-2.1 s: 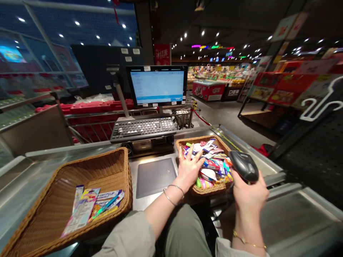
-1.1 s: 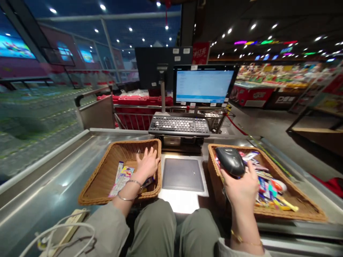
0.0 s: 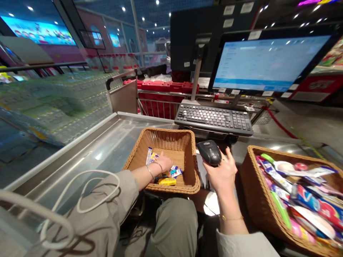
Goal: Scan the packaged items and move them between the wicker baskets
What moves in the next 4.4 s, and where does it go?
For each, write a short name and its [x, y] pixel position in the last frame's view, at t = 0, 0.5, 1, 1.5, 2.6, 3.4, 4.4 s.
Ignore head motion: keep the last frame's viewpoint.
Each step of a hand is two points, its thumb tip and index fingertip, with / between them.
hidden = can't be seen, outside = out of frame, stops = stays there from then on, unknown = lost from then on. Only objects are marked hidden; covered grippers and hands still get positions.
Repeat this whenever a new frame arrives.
black handheld barcode scanner: [210, 153] [210, 154] [211, 155] [214, 155] [215, 156] stops
blue pen: [174, 172] [172, 163] [174, 155] [174, 159] [180, 141] [207, 137] [213, 139]
left hand: [170, 178]/[169, 170] [174, 165]/[172, 162] [167, 154]/[167, 152] [166, 162]/[169, 157] [169, 142]/[170, 141] [192, 140]/[190, 138] [196, 142]/[195, 139]
right hand: [205, 159]/[211, 149] [206, 160]/[212, 150] [206, 160]/[213, 151] [210, 160]/[215, 152] [211, 161]/[218, 151] [211, 163]/[217, 158] [212, 164]/[215, 161]

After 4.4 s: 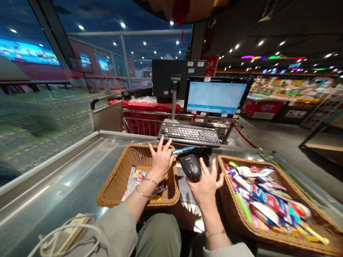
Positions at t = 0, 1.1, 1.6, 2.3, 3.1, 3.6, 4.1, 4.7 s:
black handheld barcode scanner: [191, 168] [191, 168] [192, 168] [226, 174] [306, 201] [339, 220] [318, 212] [234, 176]
blue pen: [183, 151] [185, 151] [186, 151] [208, 154] [262, 177] [283, 185] [267, 185] [267, 185]
left hand: [175, 155]/[174, 153] [177, 155]/[177, 153] [178, 155]/[177, 152] [201, 158]/[200, 154] [252, 176]/[249, 173] [275, 183]/[274, 183] [261, 185]/[262, 169] [194, 163]/[195, 151]
right hand: [189, 173]/[192, 171] [190, 174]/[192, 171] [190, 175]/[194, 170] [220, 179]/[233, 168] [290, 199]/[311, 202] [316, 212]/[324, 219] [299, 207]/[316, 210] [228, 179]/[241, 170]

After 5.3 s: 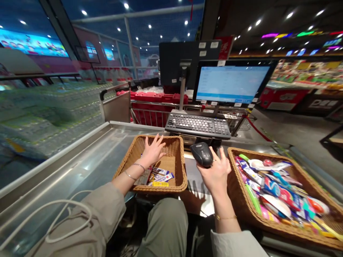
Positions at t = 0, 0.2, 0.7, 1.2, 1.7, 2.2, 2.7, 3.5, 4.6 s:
black handheld barcode scanner: [202, 154] [195, 155] [194, 158] stops
flat pink printed package: [143, 177] [143, 177] [143, 177] [144, 179] [156, 173] [165, 155] [170, 148] [174, 143] [177, 143]
left hand: [165, 153]/[166, 144] [158, 155]/[161, 148] [149, 164]/[156, 166] [147, 168]/[152, 168] [147, 172]/[150, 166] [157, 158]/[161, 149] [160, 150]/[165, 141] [164, 147]/[168, 137] [166, 147]/[171, 137]
right hand: [198, 160]/[204, 151] [192, 160]/[197, 153] [191, 163]/[196, 153] [191, 163]/[196, 154] [192, 164]/[197, 154] [193, 163]/[197, 157] [194, 165]/[196, 159] stops

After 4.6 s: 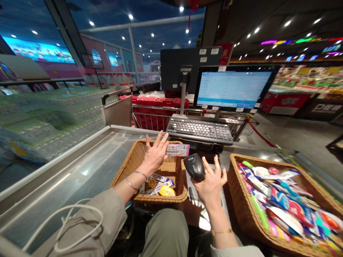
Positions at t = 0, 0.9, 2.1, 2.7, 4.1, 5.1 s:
black handheld barcode scanner: [195, 167] [195, 167] [211, 171] [291, 187] outside [206, 161]
flat pink printed package: [177, 150] [178, 150] [193, 150] [253, 159] [320, 189] [310, 207]
left hand: [166, 153]/[171, 142] [167, 153]/[172, 142] [181, 153]/[185, 141] [229, 160]/[235, 146] [290, 194]/[294, 172] [170, 162]/[173, 152]
right hand: [194, 172]/[196, 168] [194, 173]/[196, 167] [210, 176]/[214, 172] [276, 186]/[310, 184] [342, 216]/outside [202, 168]/[206, 162]

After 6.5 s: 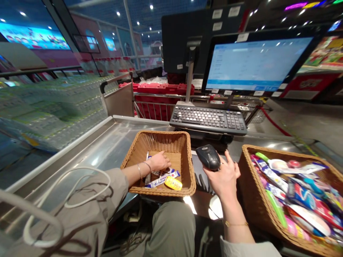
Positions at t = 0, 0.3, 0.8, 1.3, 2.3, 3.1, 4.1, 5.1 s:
black handheld barcode scanner: [208, 158] [209, 157] [208, 158] [209, 158] [209, 158] [213, 159] [211, 160] [229, 164]
orange lollipop: [165, 172] [165, 172] [170, 165] [173, 166] [185, 143] [212, 145] [211, 145] [236, 149]
left hand: [166, 167]/[167, 167] [170, 166]/[168, 160] [166, 176]/[162, 170] [164, 173]/[163, 169] [172, 141]/[170, 144] [189, 142]/[187, 144] [188, 143]/[187, 144] [200, 141]/[196, 145]
right hand: [205, 164]/[209, 156] [206, 163]/[209, 157] [206, 164]/[208, 159] [206, 165]/[209, 159] [208, 165]/[210, 160] [209, 167]/[213, 159] [208, 168]/[212, 159] [227, 171]/[231, 165]

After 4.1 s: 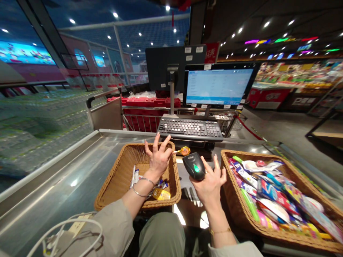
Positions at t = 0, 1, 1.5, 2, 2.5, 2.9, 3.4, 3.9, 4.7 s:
black handheld barcode scanner: [194, 166] [208, 168] [232, 175] [271, 183] [288, 189] [290, 191] [289, 191] [273, 185] [208, 165]
orange lollipop: [185, 151] [195, 151] [216, 153] [242, 158] [245, 160] [243, 165] hidden hidden hidden
left hand: [173, 152]/[172, 154] [182, 149]/[179, 153] [203, 152]/[199, 155] [228, 157]/[223, 159] [241, 160]/[236, 162] [240, 159]/[237, 161] [244, 165]/[245, 158] [239, 169]/[238, 154] [181, 162]/[181, 151]
right hand: [192, 174]/[194, 166] [206, 175]/[210, 169] [227, 179]/[234, 173] [261, 183]/[286, 178] [277, 190]/[310, 183] [279, 191]/[306, 185] [279, 192]/[307, 187] [264, 187]/[286, 180] [206, 173]/[209, 167]

